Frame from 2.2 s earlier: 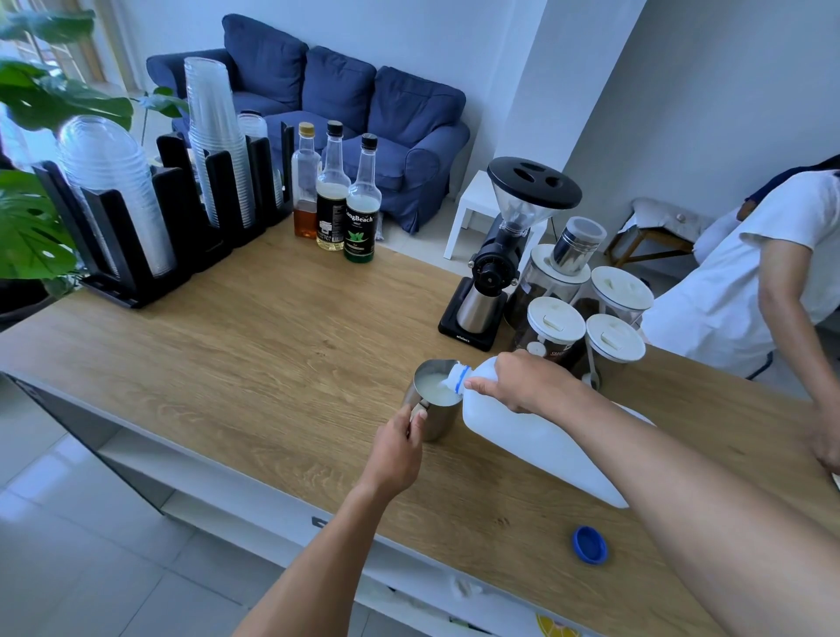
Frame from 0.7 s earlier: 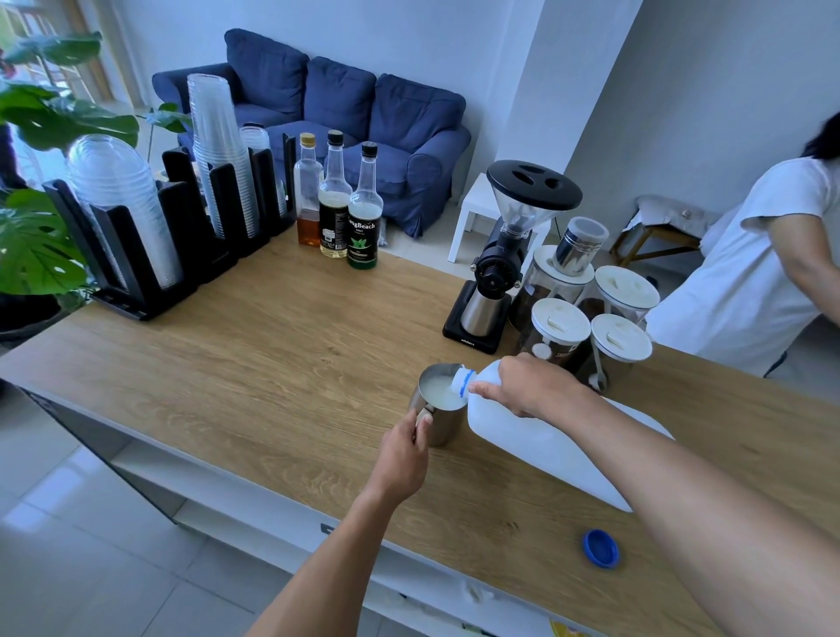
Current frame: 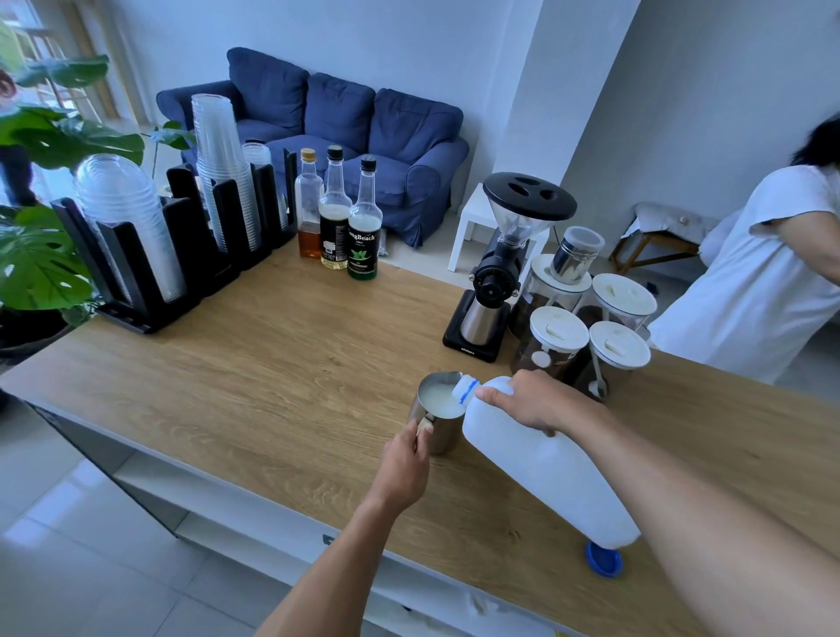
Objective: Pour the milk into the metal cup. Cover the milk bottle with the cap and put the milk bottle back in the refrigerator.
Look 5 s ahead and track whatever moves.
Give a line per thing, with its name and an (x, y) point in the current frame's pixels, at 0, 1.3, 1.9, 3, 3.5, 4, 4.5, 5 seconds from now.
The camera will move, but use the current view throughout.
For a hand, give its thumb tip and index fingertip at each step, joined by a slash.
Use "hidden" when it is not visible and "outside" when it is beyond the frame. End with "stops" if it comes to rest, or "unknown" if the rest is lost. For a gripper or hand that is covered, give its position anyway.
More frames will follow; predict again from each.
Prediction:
white plastic milk bottle: (543, 460) (547, 459) (561, 462) (554, 459) (544, 457) (544, 454) (539, 448) (539, 447)
blue bottle cap: (604, 560) (604, 560) (605, 562) (630, 397) (584, 395) (577, 394) (573, 385) (571, 383)
left hand: (426, 421)/(431, 443) (558, 472)/(494, 390) (576, 484)/(536, 402) (566, 482)/(532, 397) (550, 476)/(525, 392) (543, 470)/(537, 388) (537, 465)/(531, 383) (537, 463)/(531, 382)
right hand: (477, 387)/(518, 404) (593, 426)/(582, 470) (607, 538)/(621, 524) (602, 414)/(616, 347) (567, 413)/(550, 368) (592, 406)/(546, 387) (570, 394)/(549, 363) (544, 383)/(584, 381)

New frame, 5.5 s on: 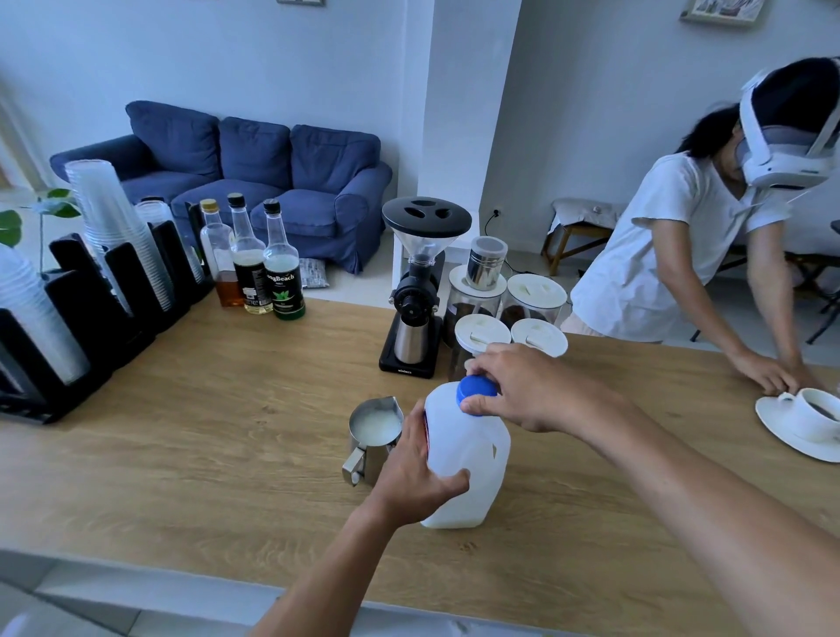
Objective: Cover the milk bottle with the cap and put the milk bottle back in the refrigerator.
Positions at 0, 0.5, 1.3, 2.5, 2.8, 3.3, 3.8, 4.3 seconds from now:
blue bottle cap: (476, 390) (476, 390) (495, 391) hidden hidden hidden hidden hidden
left hand: (467, 472)/(447, 397) (469, 473)/(448, 395) (492, 486)/(454, 423) unknown
right hand: (459, 401)/(469, 382) (464, 403)/(466, 375) (506, 464)/(502, 458) unknown

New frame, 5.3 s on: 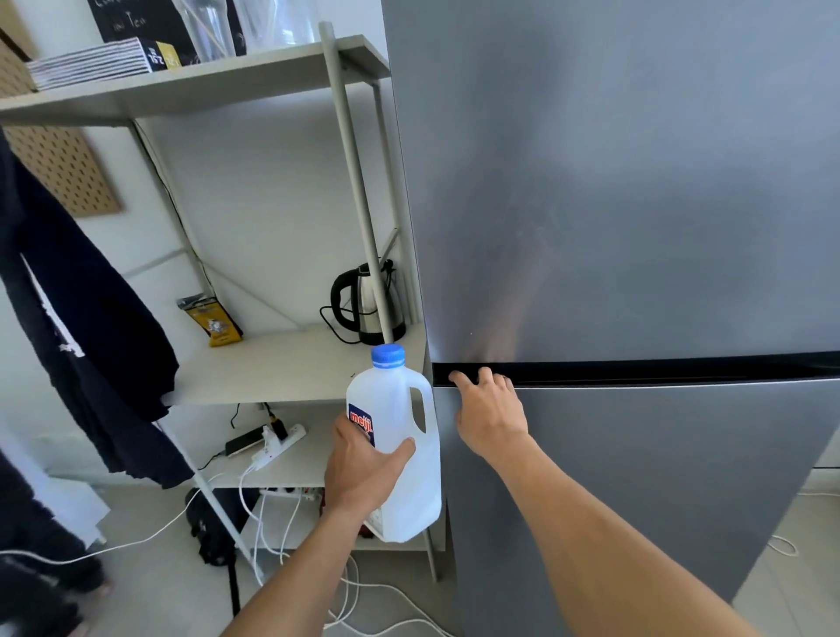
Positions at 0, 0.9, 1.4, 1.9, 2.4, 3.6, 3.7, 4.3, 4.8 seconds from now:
white plastic milk bottle: (395, 449) (401, 624) outside outside outside outside outside outside outside
blue bottle cap: (387, 355) (397, 514) outside outside hidden outside outside outside outside
gray lower refrigerator door: (623, 512) (670, 631) outside outside outside outside stops
left hand: (410, 440)/(363, 425) (427, 602)/(361, 559) outside outside outside outside outside outside outside
right hand: (466, 403)/(456, 365) (537, 547)/(566, 585) outside outside unknown

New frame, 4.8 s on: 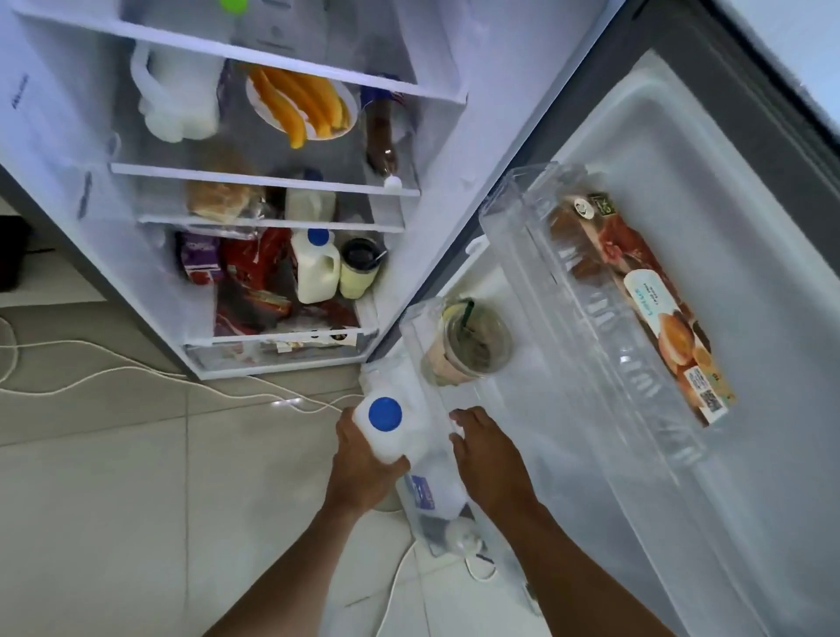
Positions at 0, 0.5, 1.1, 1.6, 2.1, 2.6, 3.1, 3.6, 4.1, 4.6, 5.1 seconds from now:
white plastic milk bottle: (391, 428) (419, 425) (431, 438) (412, 440) (412, 440) (412, 440) hidden hidden hidden hidden hidden
blue bottle cap: (385, 414) (415, 410) (427, 426) (422, 430) hidden hidden hidden hidden hidden hidden hidden
gray lower refrigerator door: (617, 381) (617, 381) (617, 381) (617, 381) (617, 381) (617, 381) (546, 389) (511, 419) (398, 426) (348, 309) (331, 231)
left hand: (421, 459)/(369, 409) (434, 459)/(400, 395) (424, 469)/(413, 402) (413, 460)/(397, 400) (391, 406)/(385, 393) (532, 421)/(511, 419) outside outside outside unknown
right hand: (449, 429)/(449, 407) (454, 426)/(452, 427) (444, 421)/(447, 429) (436, 418)/(441, 425) (435, 442)/(442, 430) (740, 495)/(692, 490) outside outside unknown

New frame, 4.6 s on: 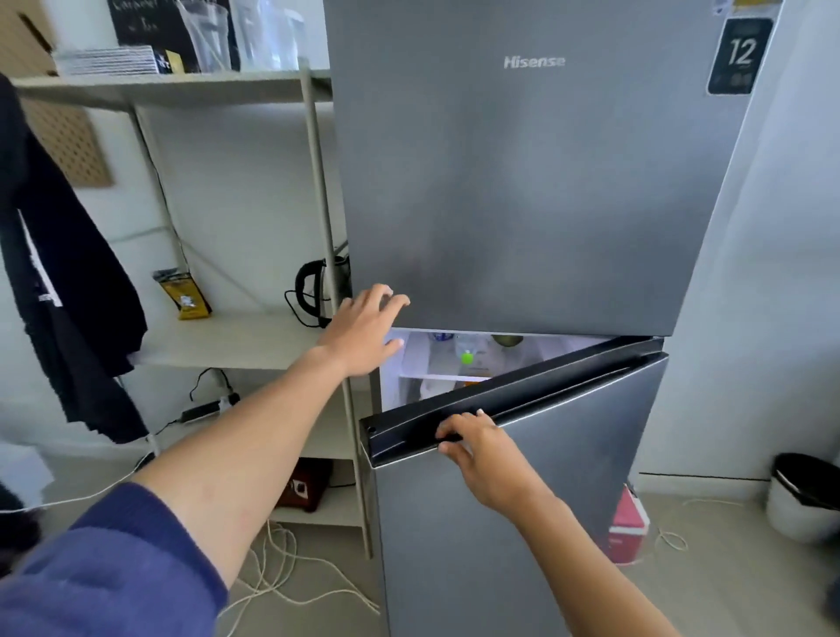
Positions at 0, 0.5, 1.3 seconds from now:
gray lower refrigerator door: (518, 506) (508, 461) (522, 464)
left hand: (401, 335)/(404, 297) (393, 312)/(411, 260) (399, 306)/(411, 261)
right hand: (442, 442)/(437, 435) (410, 369)/(399, 364) (415, 358)/(404, 343)

